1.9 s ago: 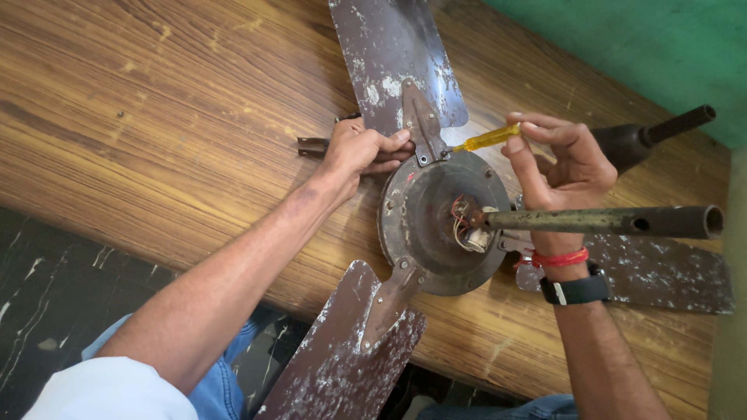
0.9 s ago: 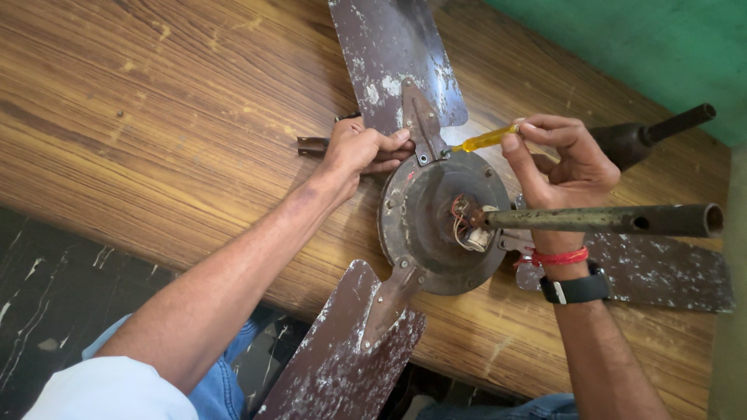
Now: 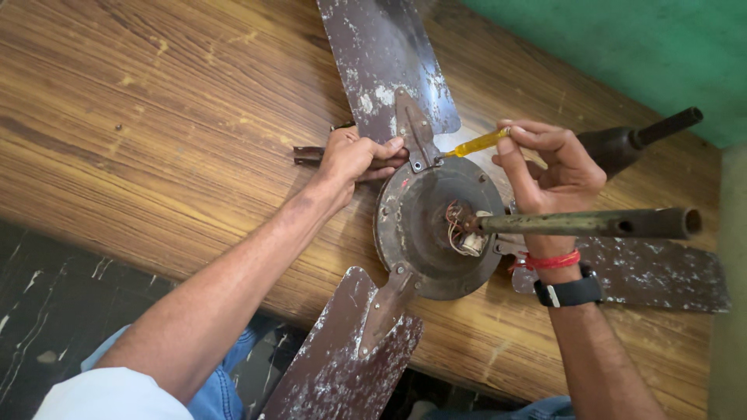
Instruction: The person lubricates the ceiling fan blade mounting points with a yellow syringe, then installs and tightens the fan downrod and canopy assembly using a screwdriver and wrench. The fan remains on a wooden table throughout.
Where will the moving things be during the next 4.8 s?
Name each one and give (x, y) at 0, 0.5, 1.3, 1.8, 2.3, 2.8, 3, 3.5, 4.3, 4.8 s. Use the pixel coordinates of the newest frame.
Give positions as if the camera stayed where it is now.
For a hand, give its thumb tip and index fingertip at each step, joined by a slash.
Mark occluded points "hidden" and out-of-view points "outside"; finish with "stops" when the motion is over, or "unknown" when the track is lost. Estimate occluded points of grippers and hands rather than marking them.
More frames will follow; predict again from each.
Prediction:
yellow screwdriver: (476, 145) (478, 143) (483, 149) (489, 145) (493, 146) (490, 148) (490, 147) (487, 148) (482, 151) (478, 150)
left hand: (398, 144)/(400, 141) (399, 143)/(398, 137) (395, 146)/(378, 118) stops
right hand: (506, 140)/(517, 140) (504, 144)/(516, 139) (503, 151)/(513, 143) (505, 148)/(516, 130) (509, 149)/(514, 128) (507, 148)/(513, 139) (501, 154)/(510, 134) (500, 151)/(513, 139) (492, 151)/(508, 135) (489, 155)/(504, 142)

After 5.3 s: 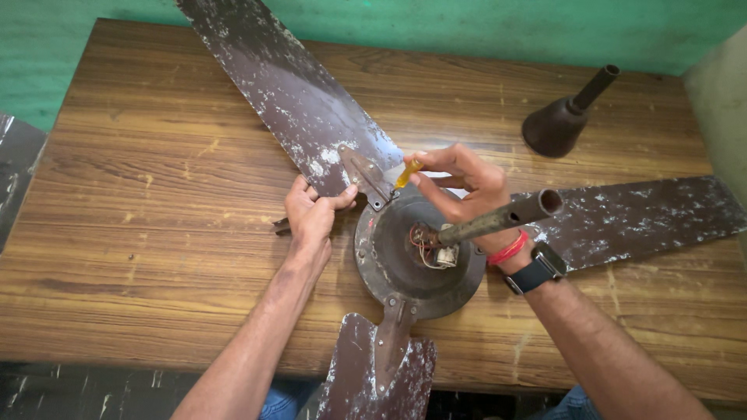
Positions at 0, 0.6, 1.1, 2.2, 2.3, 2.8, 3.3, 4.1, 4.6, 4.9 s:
yellow screwdriver: (406, 175) (406, 176) (407, 176) (407, 172) (407, 173) (408, 178) (409, 180) (462, 189) (509, 290) (517, 333)
left hand: (354, 190)/(333, 169) (353, 190)/(332, 169) (353, 189)/(332, 168) (353, 188)/(331, 167) (354, 188)/(332, 167) (353, 188)/(332, 165) (354, 189)/(333, 167) (350, 189)/(341, 178) (322, 238)/(299, 233) (323, 283)/(314, 275)
right hand: (416, 178)/(421, 162) (416, 177)/(428, 165) (415, 175)/(428, 163) (417, 177)/(426, 162) (415, 176)/(425, 162) (415, 177)/(426, 170) (414, 177)/(434, 175) (490, 166)/(514, 166) (536, 284)/(545, 270) (541, 316)/(531, 297)

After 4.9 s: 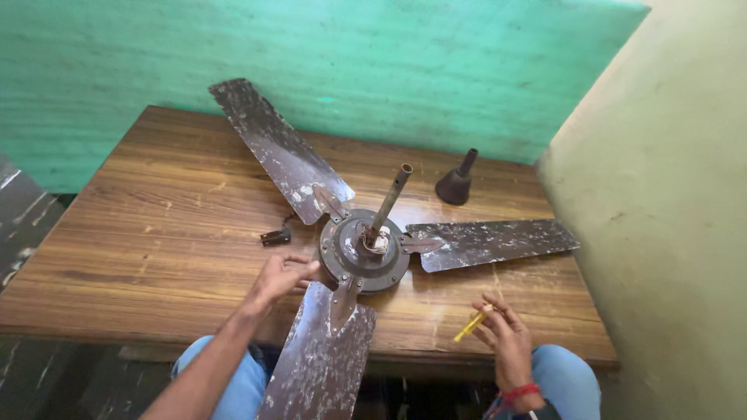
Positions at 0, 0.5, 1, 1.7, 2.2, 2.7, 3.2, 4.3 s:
yellow screwdriver: (472, 325) hidden hidden (569, 219) (571, 268) (557, 242) (521, 227) hidden
dark brown cone-shaped fan canopy: (455, 184) (455, 184) (506, 181) (534, 169) (527, 201) (462, 227) (439, 228) (397, 262)
dark metal shackle clamp: (277, 237) (277, 237) (277, 237) (277, 237) (277, 237) (277, 237) (296, 229) (302, 224)
left hand: (315, 266)/(309, 262) (316, 267)/(310, 262) (333, 263)/(328, 258) (345, 255)/(339, 250) (341, 259)/(334, 253) (340, 257)/(334, 252) (289, 237)/(279, 231) (295, 243)/(292, 229)
right hand: (491, 312)/(486, 298) (481, 285)/(481, 284) (512, 167)/(541, 153) (581, 168)/(559, 179) (588, 192)/(575, 188) (508, 211)/(525, 185) (468, 205)/(490, 177) (403, 272)/(426, 239)

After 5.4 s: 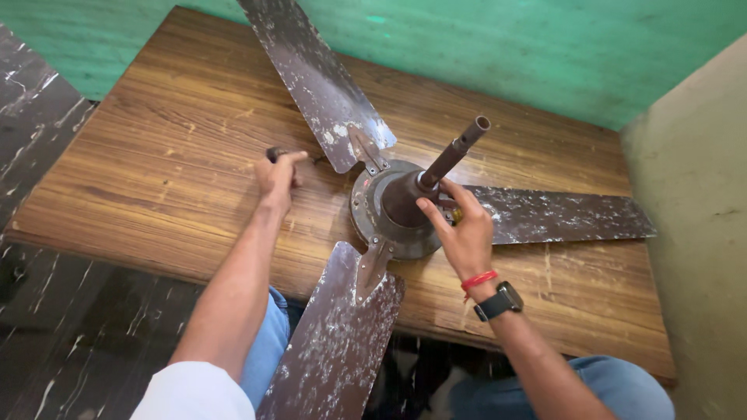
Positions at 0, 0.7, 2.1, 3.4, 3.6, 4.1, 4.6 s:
yellow screwdriver: (458, 215) (468, 259) (481, 271) (478, 262) (476, 261) stops
dark metal shackle clamp: (275, 155) (299, 153) (327, 184) (444, 277) stops
small metal bolt with nut: hidden hidden hidden (481, 251) (479, 248) (464, 247) (444, 240)
left hand: (303, 153)/(290, 160) (306, 157)/(303, 149) (356, 195)/(358, 188) (450, 274)/(452, 261) (440, 308)/(448, 281) (449, 259)/(446, 239) (436, 242)/(438, 231)
right hand: (419, 201)/(438, 176) (482, 276)/(465, 250) (456, 264)/(454, 245) (490, 245)/(480, 241) (490, 244)/(480, 240) (475, 244)/(468, 236) (461, 243)/(450, 239)

